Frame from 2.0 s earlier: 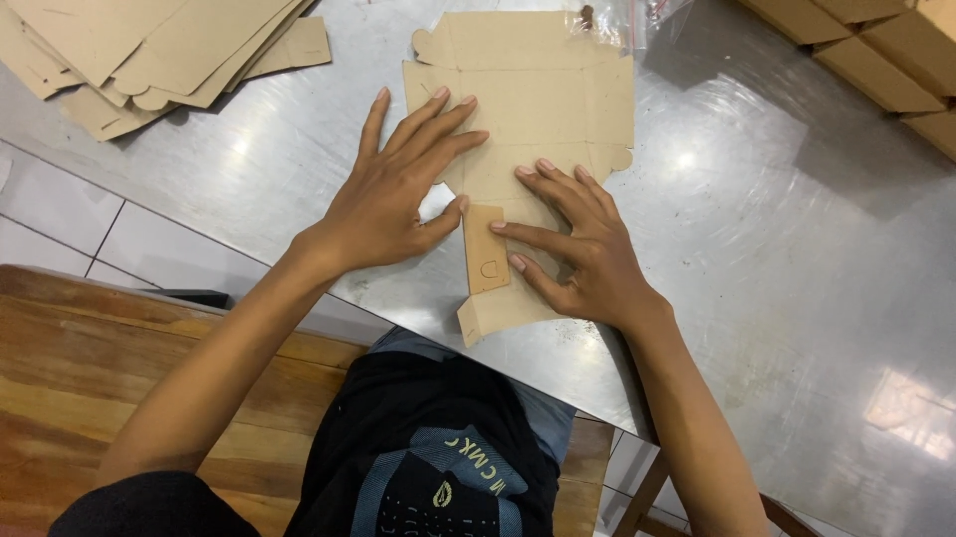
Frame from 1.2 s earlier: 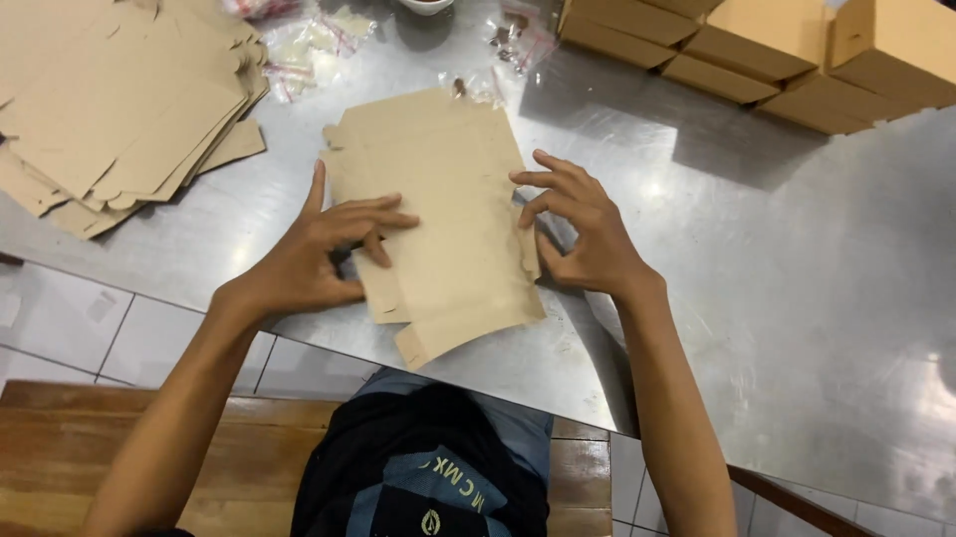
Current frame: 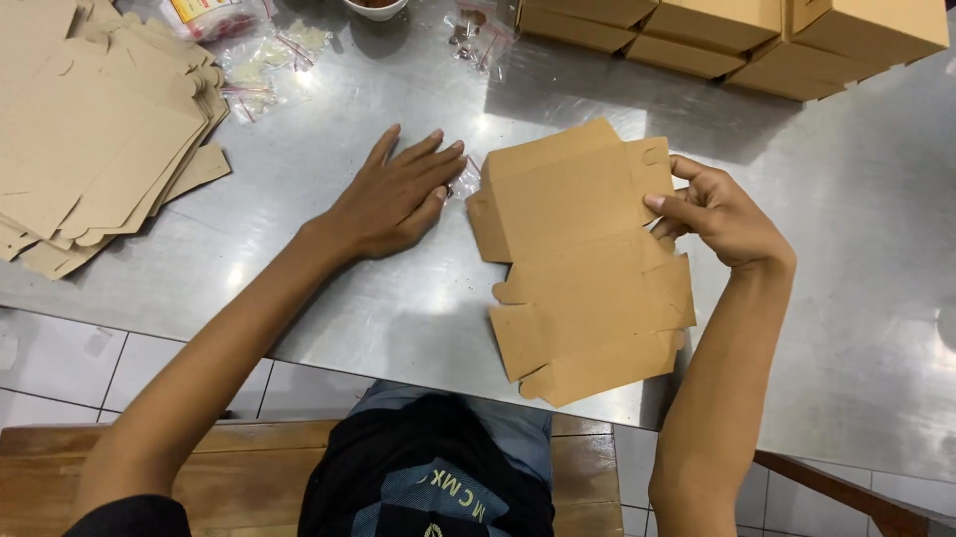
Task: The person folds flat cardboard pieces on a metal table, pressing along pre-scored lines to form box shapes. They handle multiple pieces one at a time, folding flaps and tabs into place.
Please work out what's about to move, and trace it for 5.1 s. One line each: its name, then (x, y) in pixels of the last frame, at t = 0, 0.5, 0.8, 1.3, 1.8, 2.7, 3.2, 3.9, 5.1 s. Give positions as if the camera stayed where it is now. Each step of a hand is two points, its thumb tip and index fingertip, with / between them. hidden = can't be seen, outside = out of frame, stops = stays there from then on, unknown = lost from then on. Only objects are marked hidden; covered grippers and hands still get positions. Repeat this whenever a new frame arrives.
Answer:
flat die-cut cardboard box blank: (580, 265) (584, 237) (501, 221) (465, 241) (455, 237) (457, 242) (454, 244) stops
small clear zip bag with brown contents: (463, 180) (454, 121) (419, 71) stops
left hand: (441, 192)/(465, 158) (457, 159)/(473, 108) (397, 54)/outside (496, 148)/(477, 94) (476, 134)/(465, 109) (511, 209)/(494, 162) (500, 212)/(502, 161) (507, 221)/(499, 173) (501, 224)/(498, 171)
right hand: (647, 200)/(628, 170) (663, 187)/(652, 171) (580, 177)/(572, 151) (535, 200)/(528, 172) (565, 163)/(559, 151) (558, 161)/(584, 125) (525, 200)/(536, 142) (505, 231)/(551, 119) (522, 162)/(557, 118)

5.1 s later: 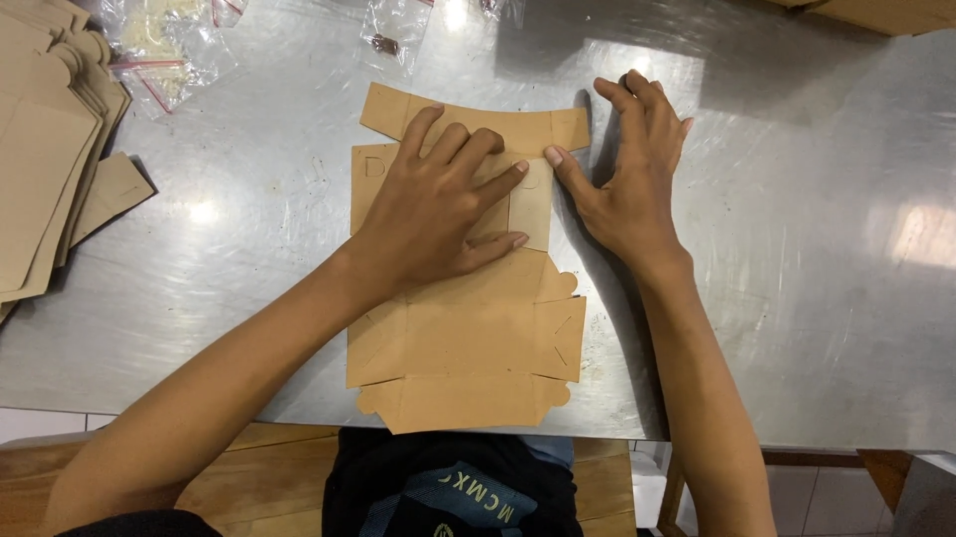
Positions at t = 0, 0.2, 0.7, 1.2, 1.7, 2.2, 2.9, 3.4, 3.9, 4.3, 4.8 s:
left hand: (525, 237)/(519, 167) (527, 236)/(520, 167) (524, 237)/(518, 170) (527, 238)/(518, 171) (527, 237)/(520, 169) (525, 237)/(519, 170) (366, 160)/(356, 155) (360, 138)/(370, 162) (398, 193)/(426, 159) (402, 175)/(402, 112) (404, 204)/(403, 108)
right hand: (549, 149)/(597, 85) (547, 176)/(594, 94) (540, 234)/(603, 88) (536, 216)/(599, 91) (547, 167)/(596, 90) (541, 197)/(596, 95) (540, 237)/(583, 107) (546, 179)/(563, 122) (529, 203)/(477, 158) (449, 269)/(432, 205) (455, 271)/(440, 206)

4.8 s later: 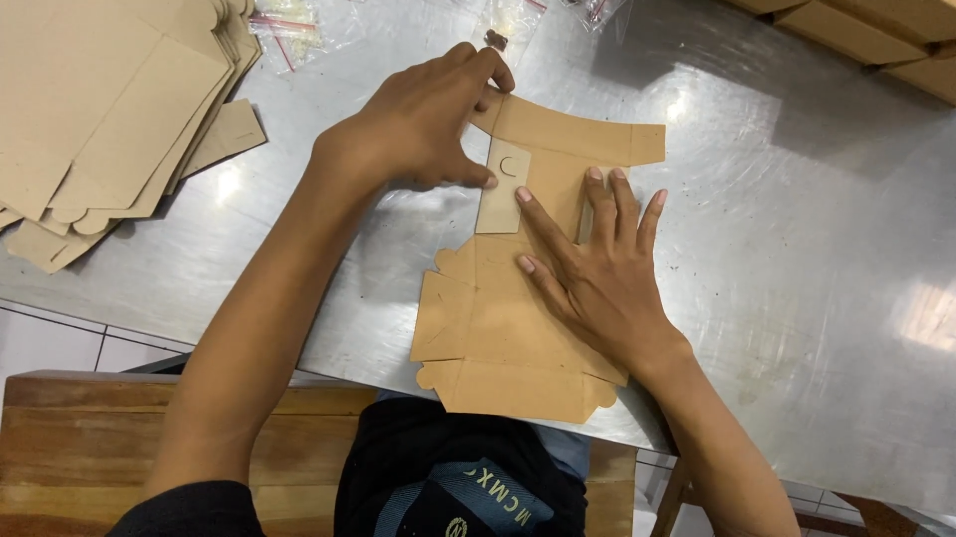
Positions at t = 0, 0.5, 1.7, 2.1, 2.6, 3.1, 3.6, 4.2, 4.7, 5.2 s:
flat die-cut cardboard box blank: (532, 264) (531, 263) (530, 264) (529, 264) (529, 264) (529, 264) (528, 263) (535, 269) (540, 270) (718, 265)
left hand: (483, 188)/(500, 99) (474, 235)/(512, 102) (490, 142)/(498, 86) (484, 162)/(501, 94) (479, 207)/(506, 100) (482, 207)/(507, 98) (490, 144)/(496, 92) (483, 220)/(496, 98) (497, 205)/(494, 153) (581, 280)/(617, 324)
right hand: (521, 258)/(520, 194) (522, 258)/(522, 193) (522, 259)/(521, 194) (523, 259)/(521, 194) (521, 260)/(520, 194) (523, 259)/(521, 195) (524, 259)/(522, 195) (579, 222)/(609, 157) (617, 238)/(658, 146) (816, 177)/(841, 179)

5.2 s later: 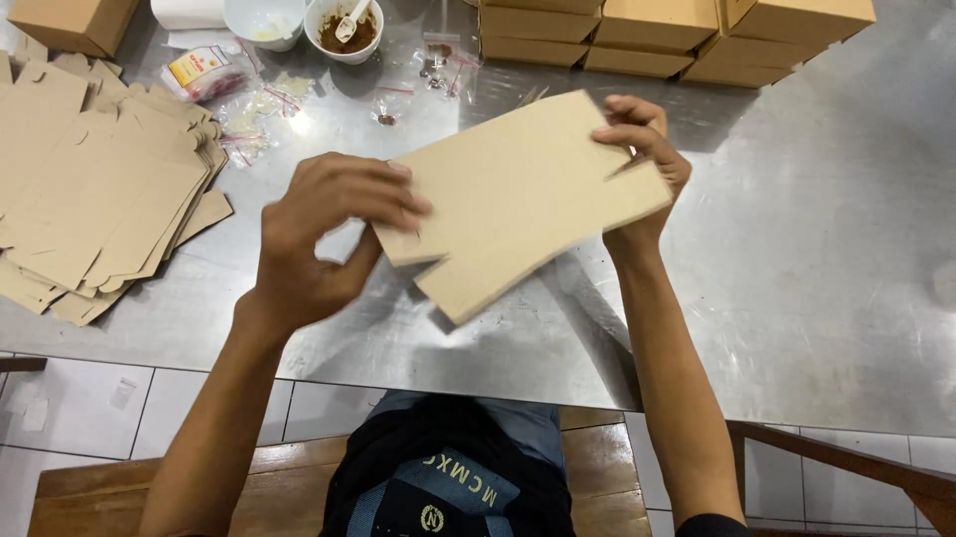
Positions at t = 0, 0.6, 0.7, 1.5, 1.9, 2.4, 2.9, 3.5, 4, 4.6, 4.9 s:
flat die-cut cardboard box blank: (515, 201) (454, 265) (454, 267) (460, 266) (442, 261) stops
left hand: (404, 215)/(418, 228) (422, 339)/(431, 344) (419, 339)/(437, 334) (488, 217)/(488, 155) (494, 231)/(492, 160) (482, 250)/(491, 162) (481, 253)/(491, 163) (483, 251)/(492, 162) (482, 249)/(492, 163) (493, 271)/(494, 162) (492, 286)/(495, 162)
right hand: (584, 141)/(597, 138) (582, 205)/(558, 212) (567, 217)/(545, 211) (529, 229)/(528, 235) (494, 245)/(482, 243) (520, 243)/(514, 228) (535, 270)/(535, 271) (542, 261)/(542, 269) (531, 247)/(541, 273) (506, 272)/(498, 276) (501, 278)/(521, 276)

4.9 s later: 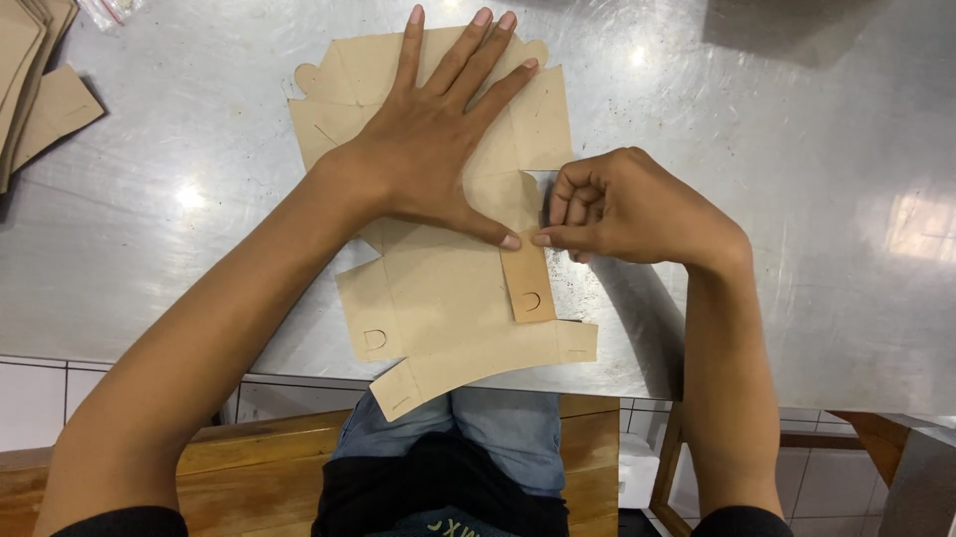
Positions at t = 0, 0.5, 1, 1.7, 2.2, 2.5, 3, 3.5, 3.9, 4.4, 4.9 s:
flat die-cut cardboard box blank: (445, 212) (445, 212) (444, 216) (459, 224) (447, 235) (448, 235) (447, 219) (448, 219) (452, 225) (458, 212) (448, 213)
left hand: (518, 255)/(536, 59) (518, 251)/(536, 58) (517, 258)/(527, 59) (391, 373)/(343, 279) (401, 374)/(344, 281) (380, 327)/(384, 267) (398, 289)/(367, 178) (420, 354)/(379, 178) (400, 265)/(386, 134) (556, 175)/(560, 60) (520, 225)/(543, 55)
right hand: (532, 244)/(561, 244) (550, 296)/(589, 273) (547, 298)/(591, 293) (434, 288)/(470, 290) (420, 269)/(437, 268) (416, 280)/(438, 263) (424, 256)/(441, 253) (427, 254)/(439, 252) (428, 273)/(424, 265) (539, 204)/(555, 69) (519, 206)/(557, 50)

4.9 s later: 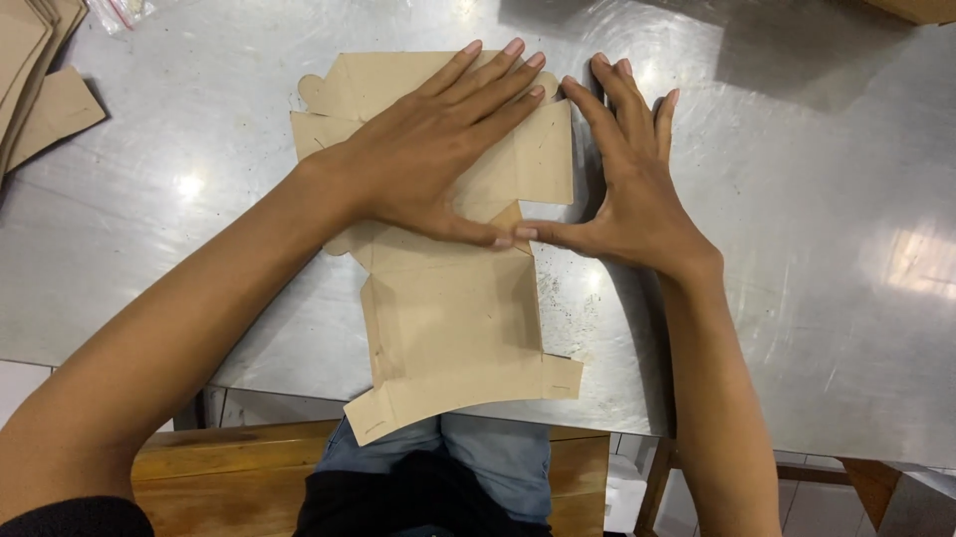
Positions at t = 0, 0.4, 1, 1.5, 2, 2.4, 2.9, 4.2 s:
left hand: (518, 254)/(551, 86) (514, 257)/(553, 91) (512, 258)/(552, 92) (514, 258)/(551, 92) (333, 182)/(332, 165) (310, 277)/(313, 245) (350, 279)/(376, 250) (380, 264)/(398, 109)
right hand: (517, 234)/(565, 81) (509, 202)/(564, 82) (521, 253)/(566, 81) (509, 204)/(561, 84) (520, 251)/(560, 79) (512, 216)/(556, 77) (492, 196)/(483, 130) (493, 234)/(396, 241)

